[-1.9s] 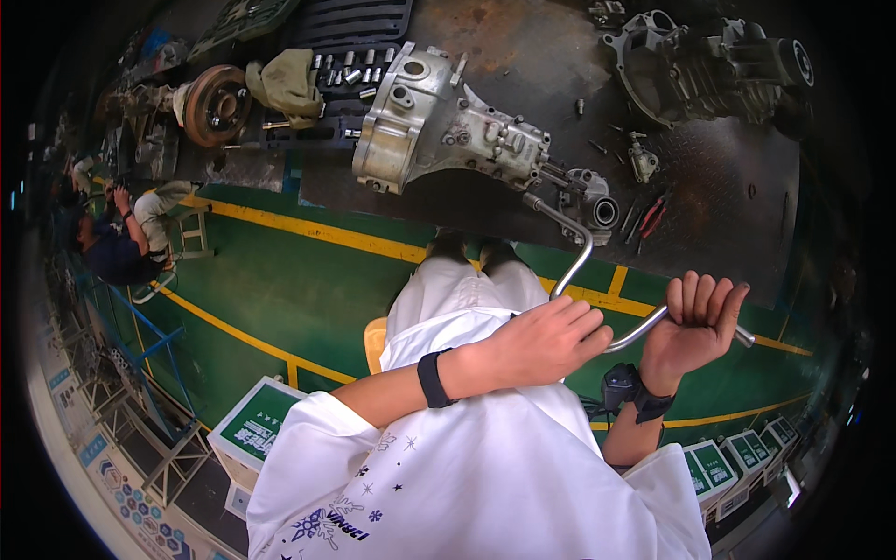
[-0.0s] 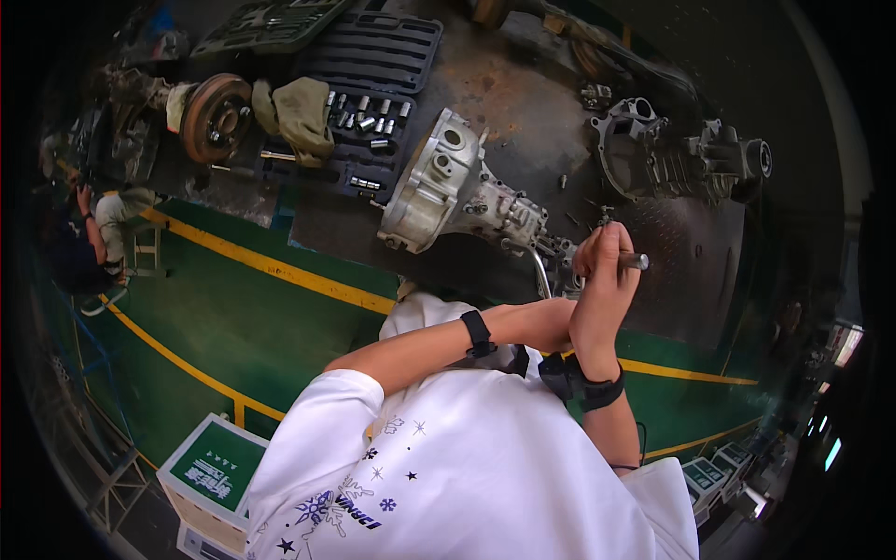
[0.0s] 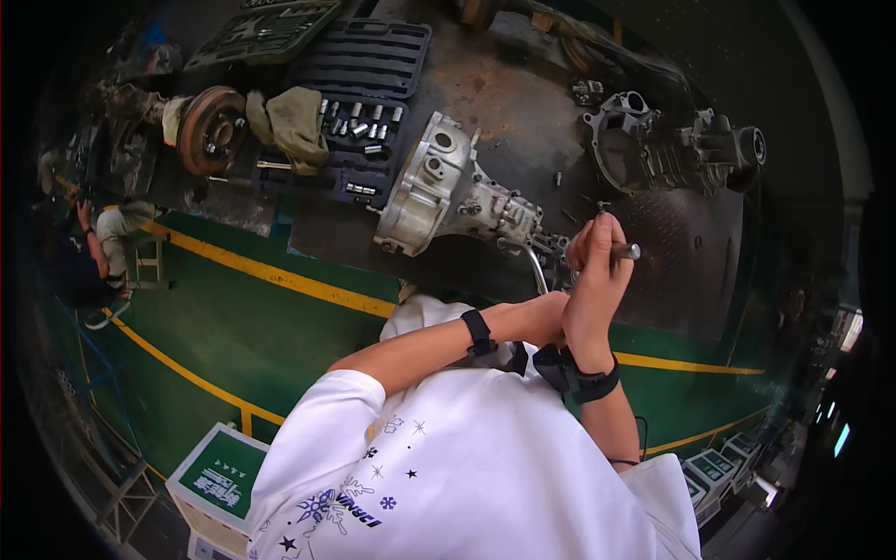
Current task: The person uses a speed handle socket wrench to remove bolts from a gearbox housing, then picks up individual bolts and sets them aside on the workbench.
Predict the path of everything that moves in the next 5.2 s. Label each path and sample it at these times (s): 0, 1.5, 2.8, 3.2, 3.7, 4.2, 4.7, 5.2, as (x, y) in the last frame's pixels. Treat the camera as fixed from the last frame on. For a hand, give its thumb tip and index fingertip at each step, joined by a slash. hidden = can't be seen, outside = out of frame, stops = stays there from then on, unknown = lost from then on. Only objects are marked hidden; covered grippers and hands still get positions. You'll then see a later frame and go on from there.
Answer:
chrome speed handle socket wrench: (557, 301) (596, 220) (592, 257) (567, 225) (556, 249) (552, 214) (560, 196) (353, 315)
left hand: (579, 333)/(583, 325) (450, 179)/(445, 145) (578, 272)/(555, 268) (577, 219)/(554, 232) (531, 273)/(536, 267) (545, 215)/(539, 209) (550, 194)/(553, 184) (359, 337)/(361, 315)
right hand: (602, 212)/(589, 247) (548, 151)/(563, 159) (539, 146)/(554, 164) (482, 238)/(495, 216) (612, 159)/(606, 174) (638, 215)/(626, 221) (628, 284)/(622, 266) (504, 220)/(509, 222)

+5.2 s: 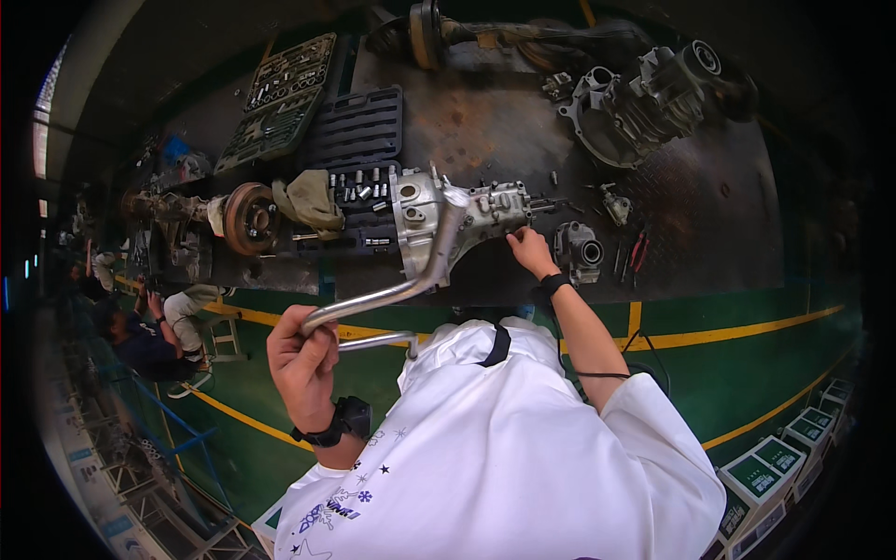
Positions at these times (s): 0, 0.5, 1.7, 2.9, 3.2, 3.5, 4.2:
chrome speed handle socket wrench: (319, 316) (252, 330) (306, 310) (386, 415) (401, 412) (409, 421) hidden
long dark bolt: hidden hidden hidden (585, 208) (573, 185) (589, 191) (501, 177)
left hand: (324, 329)/(326, 316) (259, 324)/(255, 321) (307, 309)/(313, 314) (381, 412)/(390, 423) (399, 409)/(410, 419) (408, 420)/(420, 429) unknown
right hand: (509, 232)/(517, 233) (509, 224)/(519, 224) (585, 212)/(584, 207) (586, 208)/(590, 208) (578, 189)/(582, 186) (587, 195)/(586, 188) (510, 174)/(505, 167)

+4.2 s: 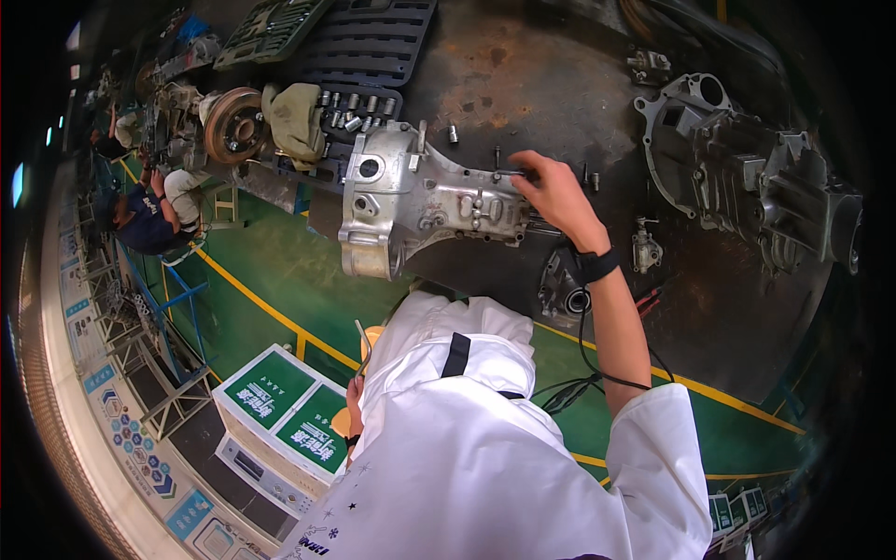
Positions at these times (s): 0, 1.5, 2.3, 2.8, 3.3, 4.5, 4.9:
dark steel bolt: (594, 229) (594, 229) (594, 229) (605, 230) (616, 308) (619, 341) (504, 272)
right hand: (521, 174)/(521, 160) (486, 165)/(488, 160) (608, 279)/(612, 273) (600, 233)/(606, 226) (612, 300)/(614, 295) (613, 326)/(617, 326) (500, 266)/(510, 260)

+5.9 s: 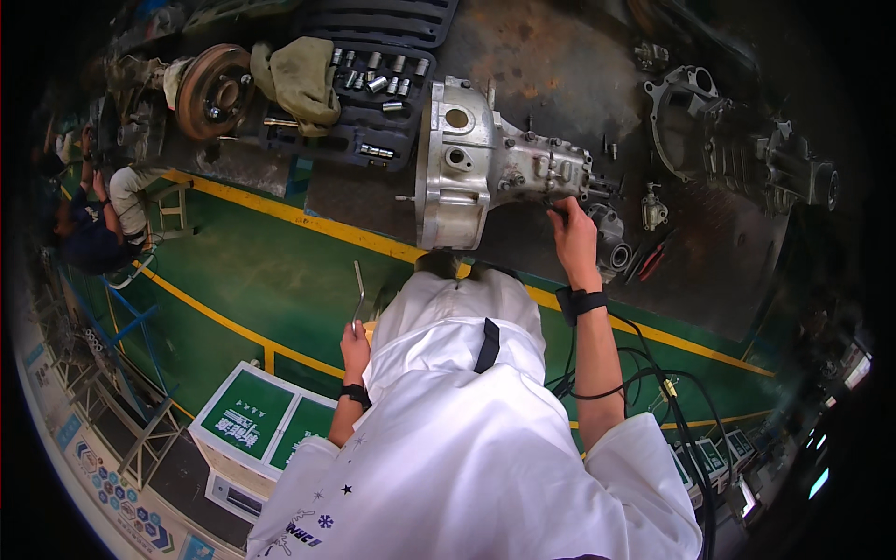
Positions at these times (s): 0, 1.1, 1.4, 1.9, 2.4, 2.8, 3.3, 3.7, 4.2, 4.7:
chrome speed handle socket wrench: (356, 319) (359, 338) (349, 355) (523, 440) (613, 326) (612, 309) (656, 187) (604, 222) (644, 258) (674, 215)
left hand: (358, 318)/(359, 325) (362, 334)/(369, 340) (354, 347)/(357, 355) (548, 466)/(525, 447) (644, 347)/(617, 335) (640, 326)/(614, 316) (672, 200)/(668, 152) (613, 205)/(602, 173) (696, 293)/(696, 277) (692, 175)/(684, 172)
right hand: (552, 208)/(560, 204) (554, 201)/(562, 192) (552, 238)/(569, 208) (659, 454)/(623, 427) (770, 272)/(730, 309) (761, 234)/(726, 276) (693, 286)/(683, 301) (700, 313)/(688, 336) (658, 282)/(662, 304) (636, 318)/(650, 342)

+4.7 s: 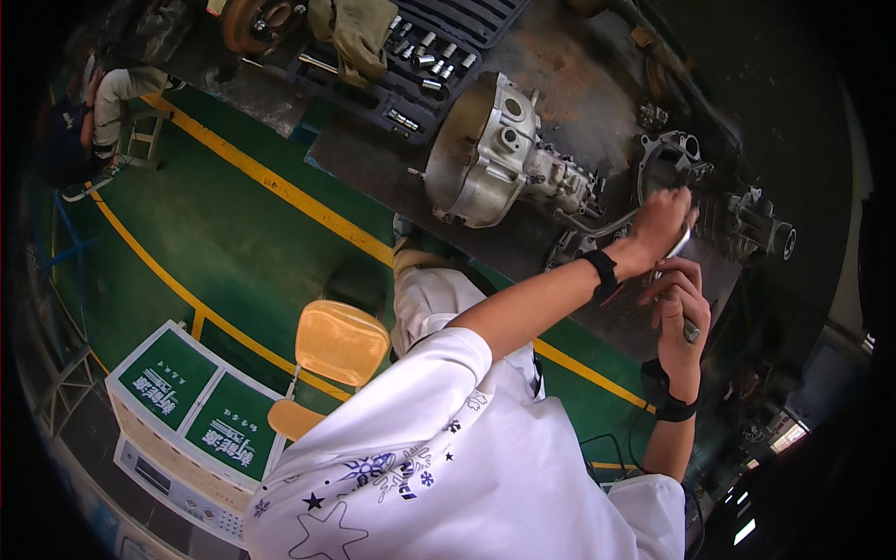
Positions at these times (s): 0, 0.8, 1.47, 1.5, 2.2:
chrome speed handle socket wrench: (678, 228) (587, 330) (495, 338) (491, 335) (558, 380)
left hand: (687, 209)/(681, 205) (613, 323)/(585, 326) (516, 336)/(492, 338) (512, 335)/(489, 338) (556, 385)/(564, 382)
right hand: (662, 285)/(658, 317) (606, 312)/(604, 293) (547, 201)/(544, 201) (546, 200)/(543, 200) (637, 393)/(588, 372)

